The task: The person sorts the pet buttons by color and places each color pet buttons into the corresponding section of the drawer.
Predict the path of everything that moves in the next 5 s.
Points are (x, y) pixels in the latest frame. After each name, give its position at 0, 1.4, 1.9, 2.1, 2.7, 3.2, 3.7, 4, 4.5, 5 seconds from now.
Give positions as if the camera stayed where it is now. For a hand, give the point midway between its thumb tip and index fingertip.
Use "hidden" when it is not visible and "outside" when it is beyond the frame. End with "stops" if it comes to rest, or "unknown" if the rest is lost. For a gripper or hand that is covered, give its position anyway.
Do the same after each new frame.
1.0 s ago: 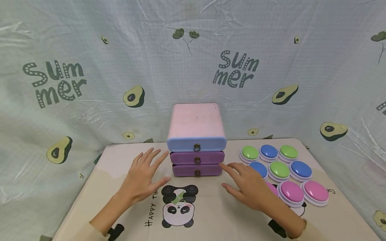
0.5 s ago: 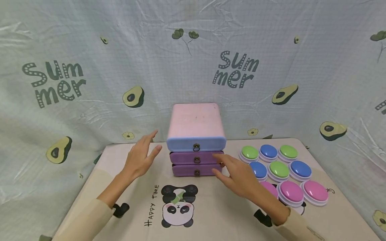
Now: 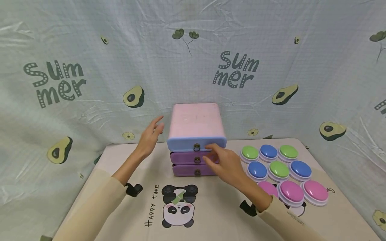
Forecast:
light blue drawer: (197, 144) (194, 144) (195, 144) (195, 144) (195, 144) (195, 145) (195, 145) (195, 146) (196, 149) (197, 152)
left hand: (161, 120) (172, 120) stops
right hand: (201, 154) (195, 150) (196, 151) (196, 151) (196, 151) (196, 152) (195, 153) (195, 155) (196, 159) (197, 166)

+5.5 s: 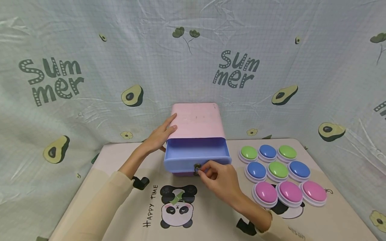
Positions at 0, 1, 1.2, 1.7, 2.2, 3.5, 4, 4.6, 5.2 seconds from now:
light blue drawer: (197, 155) (196, 160) (197, 161) (197, 162) stops
right hand: (198, 174) (196, 183) (197, 185) (197, 189) (197, 191) (198, 195) (205, 197) (237, 174) (243, 145)

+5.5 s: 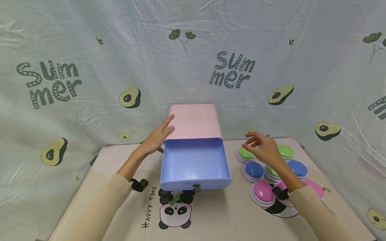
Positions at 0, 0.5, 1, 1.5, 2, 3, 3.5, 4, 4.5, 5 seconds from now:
green pet button: (246, 154) (246, 154) (246, 154) (246, 154) (245, 154) (246, 151) (247, 146) (247, 142) (245, 139) (241, 135)
right hand: (242, 141) (242, 143) (241, 145) (239, 151) (239, 154) (240, 150) (241, 145) (241, 140) (237, 137) (233, 133)

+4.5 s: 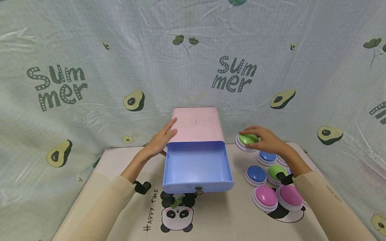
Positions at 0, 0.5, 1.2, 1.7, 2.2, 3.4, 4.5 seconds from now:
green pet button: (247, 141) (243, 137) (223, 142) (201, 153) (191, 162) (186, 168) (186, 167)
right hand: (239, 140) (235, 136) (216, 143) (195, 156) (184, 167) (179, 171) (191, 158)

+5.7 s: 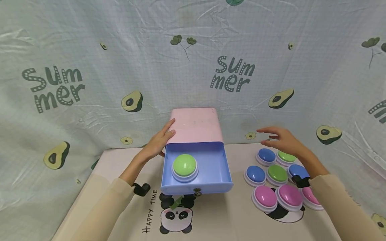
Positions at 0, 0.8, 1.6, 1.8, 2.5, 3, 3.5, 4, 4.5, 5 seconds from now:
green pet button: (286, 158) (286, 158) (286, 156) (286, 156) (286, 151) (283, 144) (277, 140) (269, 136) (256, 134) (241, 137)
right hand: (257, 137) (280, 151) (278, 155) (278, 155) (279, 149) (276, 143) (268, 138) (260, 135) (246, 134) (231, 138)

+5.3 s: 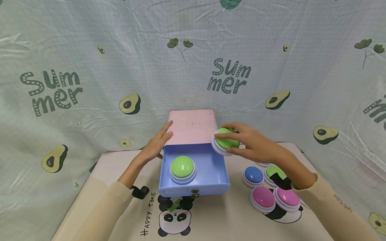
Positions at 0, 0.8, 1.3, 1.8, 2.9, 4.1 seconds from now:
green pet button: (226, 141) (211, 159) (208, 159) (207, 159) (206, 158) (203, 151)
right hand: (219, 144) (204, 163) (201, 165) (199, 164) (202, 163) (201, 154)

